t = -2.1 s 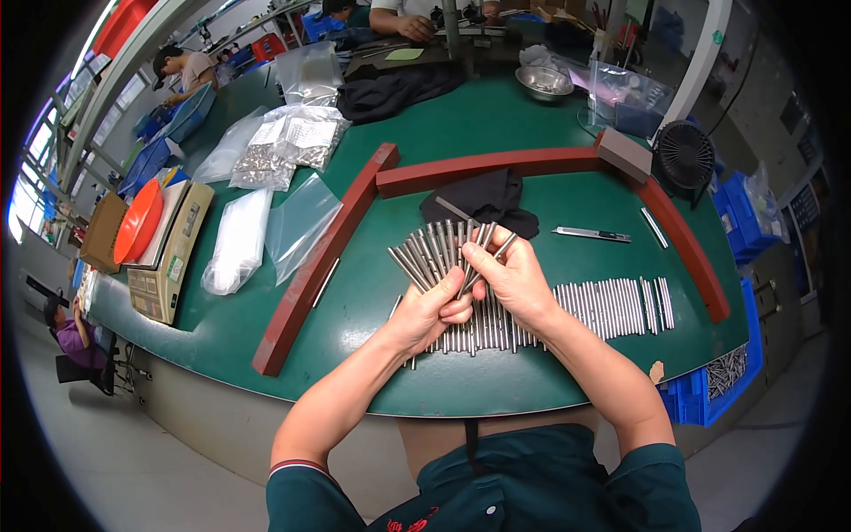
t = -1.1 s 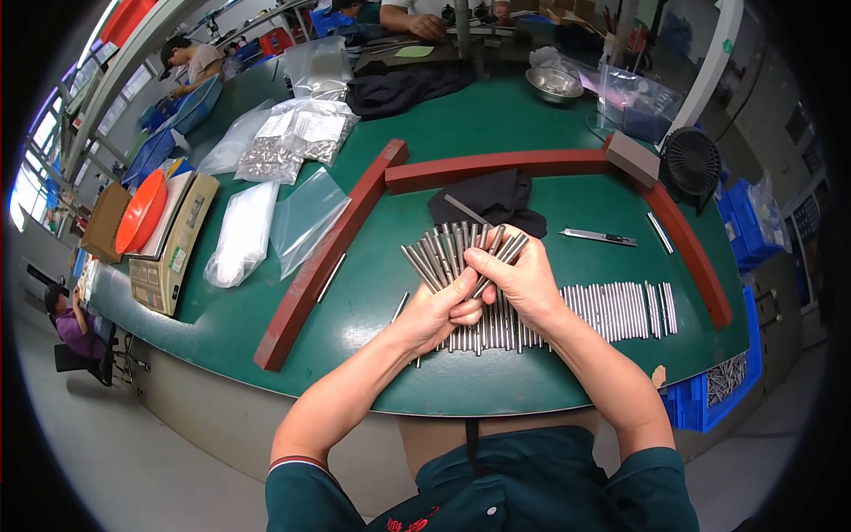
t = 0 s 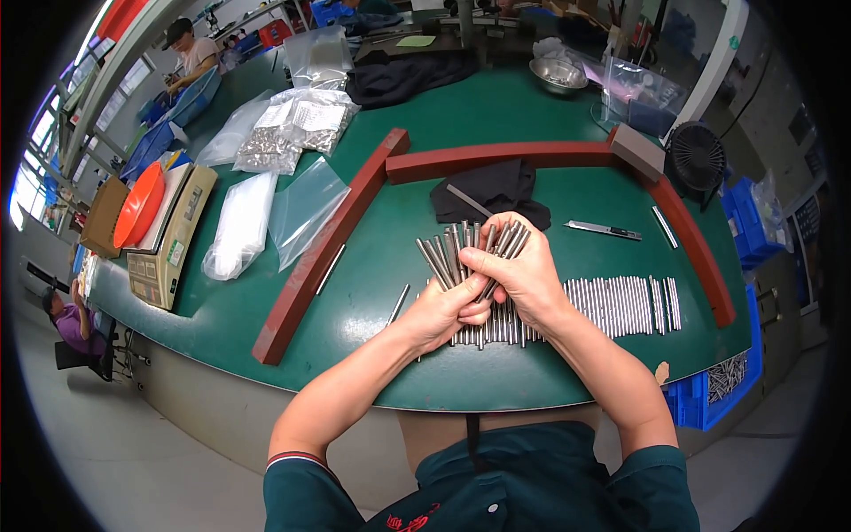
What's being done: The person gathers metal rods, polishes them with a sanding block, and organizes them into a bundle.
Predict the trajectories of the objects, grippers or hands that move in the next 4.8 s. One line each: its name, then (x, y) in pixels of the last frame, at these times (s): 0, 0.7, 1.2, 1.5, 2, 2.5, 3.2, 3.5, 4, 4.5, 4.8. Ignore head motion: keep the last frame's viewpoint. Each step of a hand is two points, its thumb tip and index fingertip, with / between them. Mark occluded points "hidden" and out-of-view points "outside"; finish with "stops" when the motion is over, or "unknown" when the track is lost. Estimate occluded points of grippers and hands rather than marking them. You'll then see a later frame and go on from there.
bundle of metal rods: (472, 253) (482, 258) (488, 255) (490, 257) (497, 256) (492, 260) (421, 187) (407, 207) (360, 222) (352, 227) (351, 225)
clear plastic zip bag: (306, 210) (306, 210) (306, 210) (306, 210) (306, 210) (306, 210) (306, 210) (310, 201) (322, 184) (324, 181) (311, 181)
left hand: (481, 267)/(492, 273) (483, 275)/(498, 282) (488, 277)/(499, 287) (494, 284)/(504, 299) (506, 295)/(505, 294) (510, 314)/(502, 287) (386, 271)/(366, 245) (303, 232)/(292, 224) (305, 223)/(300, 223) (308, 237)/(301, 225) (307, 236)/(300, 219)
right hand: (468, 248)/(481, 238) (470, 252)/(477, 255) (473, 253)/(481, 242) (469, 261)/(462, 246) (463, 274)/(484, 264) (458, 292)/(455, 252) (375, 189)/(391, 188) (377, 232)/(391, 226) (313, 230)/(316, 230) (317, 244)/(316, 237) (319, 247)/(293, 204)

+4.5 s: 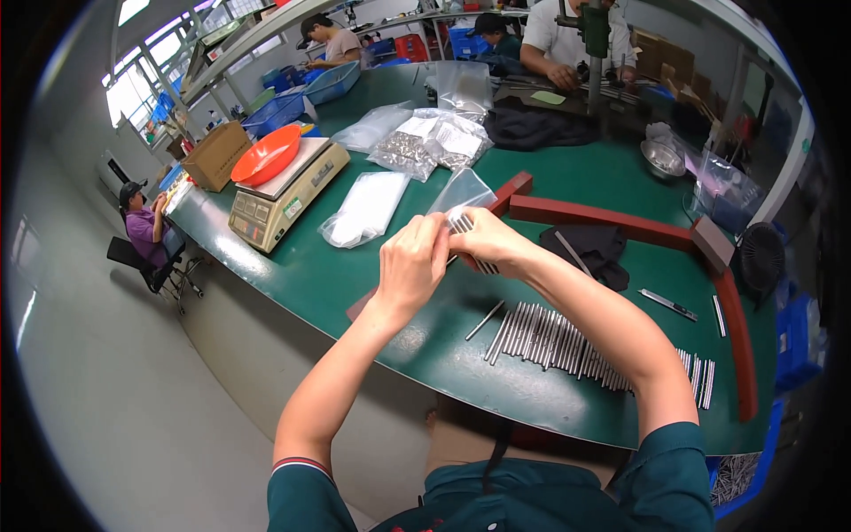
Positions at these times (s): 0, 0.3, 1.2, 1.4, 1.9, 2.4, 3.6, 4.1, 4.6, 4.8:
bundle of metal rods: (471, 241) (472, 238) (445, 220) (437, 220) (415, 222) (426, 220) stops
clear plastic zip bag: (463, 194) (455, 190) (440, 226) (472, 214) (413, 205) (425, 201) stops
left hand: (442, 233)/(440, 221) (448, 230)/(446, 215) (484, 261)/(504, 238) (438, 198)/(446, 184) (400, 165)/(404, 158) (397, 216)/(391, 202) (493, 323)/(484, 323) (488, 314)/(475, 308) (481, 319)/(469, 312) (478, 326)/(466, 319)
right hand: (444, 242)/(443, 237) (449, 244)/(434, 203) (440, 187)/(439, 194) (440, 184)/(435, 186) (406, 161)/(398, 166) (610, 304)/(598, 261) (579, 371)/(567, 347) (534, 372)/(530, 339) (578, 332)/(572, 326) (570, 331)/(572, 328)

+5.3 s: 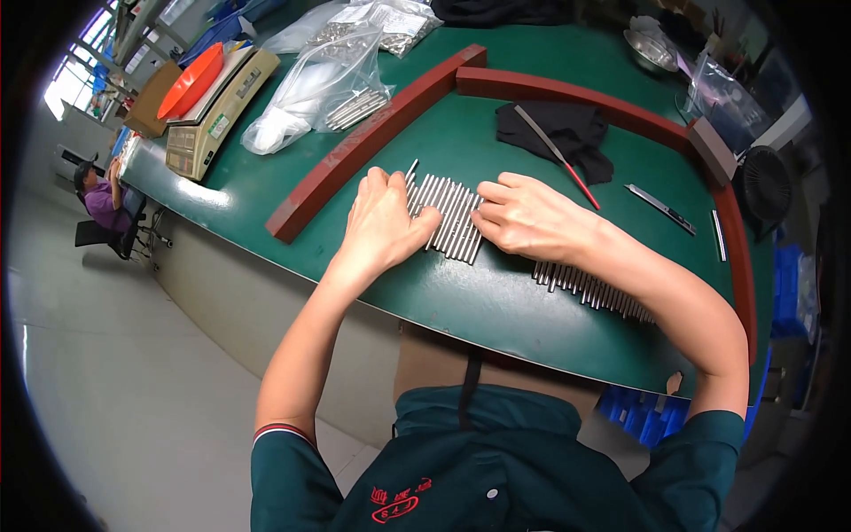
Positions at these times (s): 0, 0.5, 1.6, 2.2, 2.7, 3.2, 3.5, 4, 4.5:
bundle of metal rods: (448, 215) (432, 194) (435, 197) (435, 203) (444, 200) (420, 179) (457, 200) (451, 198) (444, 196)
left hand: (428, 209)/(398, 193) (437, 230)/(406, 185) (407, 204)/(410, 178) (411, 222)/(415, 197) (417, 208)/(417, 196) (450, 194)/(444, 185) (482, 215)/(470, 194) (479, 198)/(474, 178) (485, 207)/(479, 172)
right hand: (501, 232)/(502, 223) (455, 218)/(462, 216) (479, 223)/(480, 220) (464, 211)/(472, 197) (464, 210)/(476, 207) (514, 199)/(527, 195) (488, 195)/(481, 181) (425, 184)/(421, 164) (422, 204)/(420, 174)

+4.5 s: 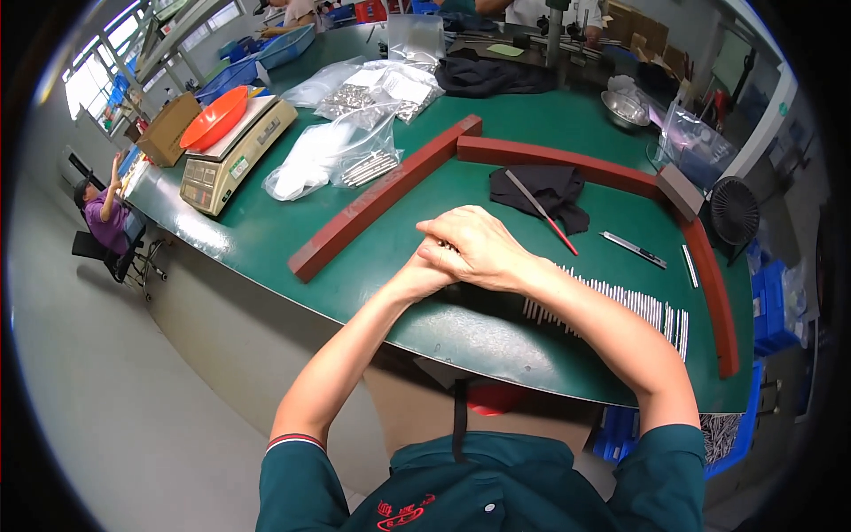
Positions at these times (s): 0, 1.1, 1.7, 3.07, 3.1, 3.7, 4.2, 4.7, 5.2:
bundle of metal rods: (445, 247) (479, 252) (477, 250) (482, 223) (482, 222) (487, 225) (489, 230) (493, 234) (494, 236)
left hand: (480, 257)/(474, 227) (504, 265)/(506, 248) (501, 264)/(497, 254) (507, 256)/(506, 258) (507, 252)/(506, 258) (505, 245)/(513, 255) (504, 244)/(511, 252) (514, 252)/(514, 262) (514, 254)/(514, 262)
right hand: (427, 253)/(425, 228) (477, 280)/(469, 198) (462, 294)/(464, 209) (477, 219)/(464, 223) (477, 220)/(463, 224) (486, 219)/(466, 228) (482, 220)/(482, 235) (489, 205)/(491, 219) (487, 210)/(492, 221)

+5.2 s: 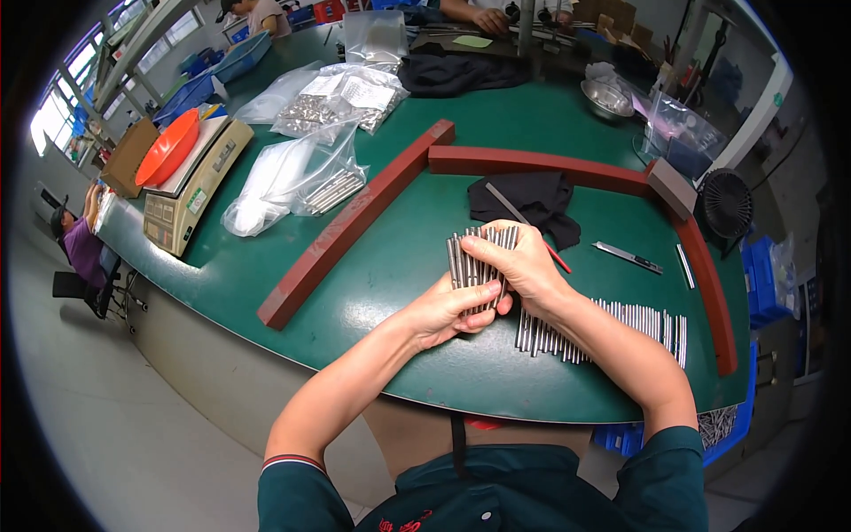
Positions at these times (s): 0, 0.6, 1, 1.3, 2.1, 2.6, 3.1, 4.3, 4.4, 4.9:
right hand: (468, 237)/(473, 246) (474, 242)/(476, 249) (477, 250)/(476, 250) (485, 251)/(477, 248) (483, 250)/(487, 255) (480, 250)/(485, 253) (490, 259)/(483, 277) (491, 268)/(488, 274) stops

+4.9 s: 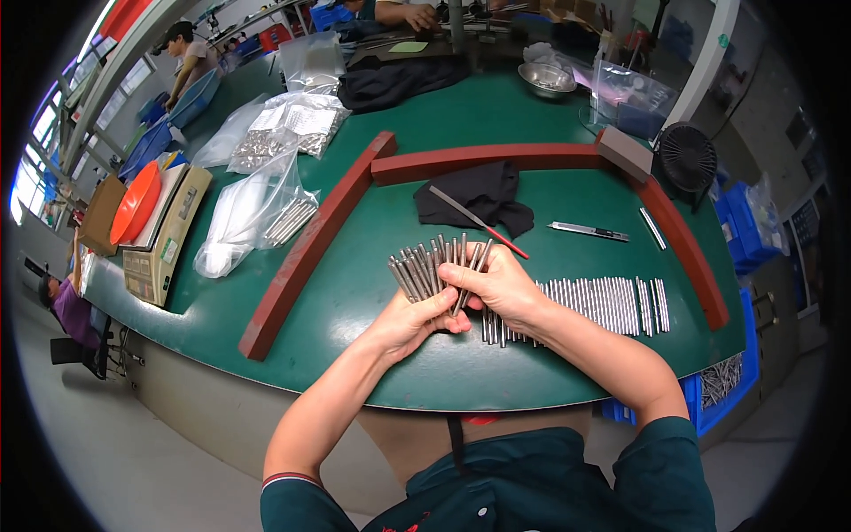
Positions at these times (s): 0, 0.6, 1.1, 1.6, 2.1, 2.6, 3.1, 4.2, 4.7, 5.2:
bundle of metal rods: (437, 271) (435, 270) (440, 270) (445, 277) (447, 279) (454, 282) stops
left hand: (454, 288)/(466, 277) (449, 287)/(461, 282) (454, 291)/(466, 281) (461, 307)/(471, 293) (457, 302)/(469, 286) (465, 314)/(477, 306) (459, 307)/(476, 302) stops
right hand: (442, 266)/(444, 274) (444, 267)/(443, 269) (444, 271)/(444, 270) (438, 287)/(439, 284) (442, 276)/(443, 280) (434, 292)/(438, 288) (439, 284)/(443, 289) stops

